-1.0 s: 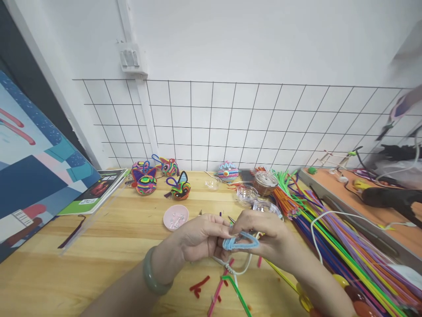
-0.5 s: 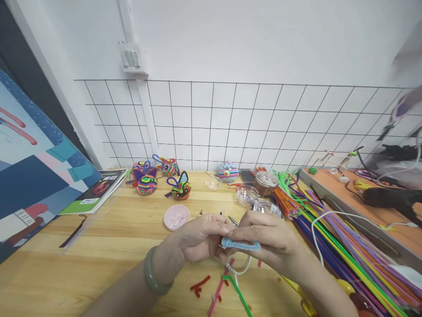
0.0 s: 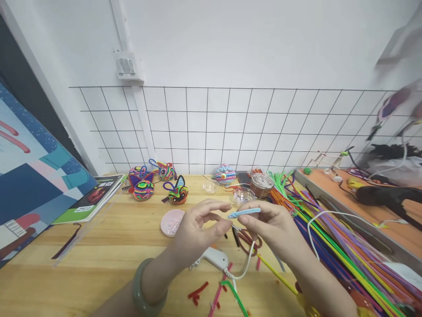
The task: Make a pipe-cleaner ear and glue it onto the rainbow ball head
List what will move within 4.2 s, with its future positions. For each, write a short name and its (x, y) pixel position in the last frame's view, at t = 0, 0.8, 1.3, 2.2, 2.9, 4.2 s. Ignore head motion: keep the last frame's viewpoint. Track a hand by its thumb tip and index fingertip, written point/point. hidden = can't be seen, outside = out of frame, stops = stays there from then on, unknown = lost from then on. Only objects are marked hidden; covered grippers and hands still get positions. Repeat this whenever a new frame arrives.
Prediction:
light blue pipe-cleaner ear: (244, 212) (230, 212) (228, 217) (224, 213) stops
left hand: (230, 218)/(232, 206) (232, 214)/(234, 210) (230, 212)/(230, 218) (225, 211)/(222, 211) (228, 216)/(223, 216) (220, 204)/(226, 215)
right hand: (236, 218)/(236, 218) (227, 214)/(230, 218) (226, 217)/(227, 223) (226, 214)/(228, 222) (225, 217)/(231, 230) (231, 219)/(235, 230)

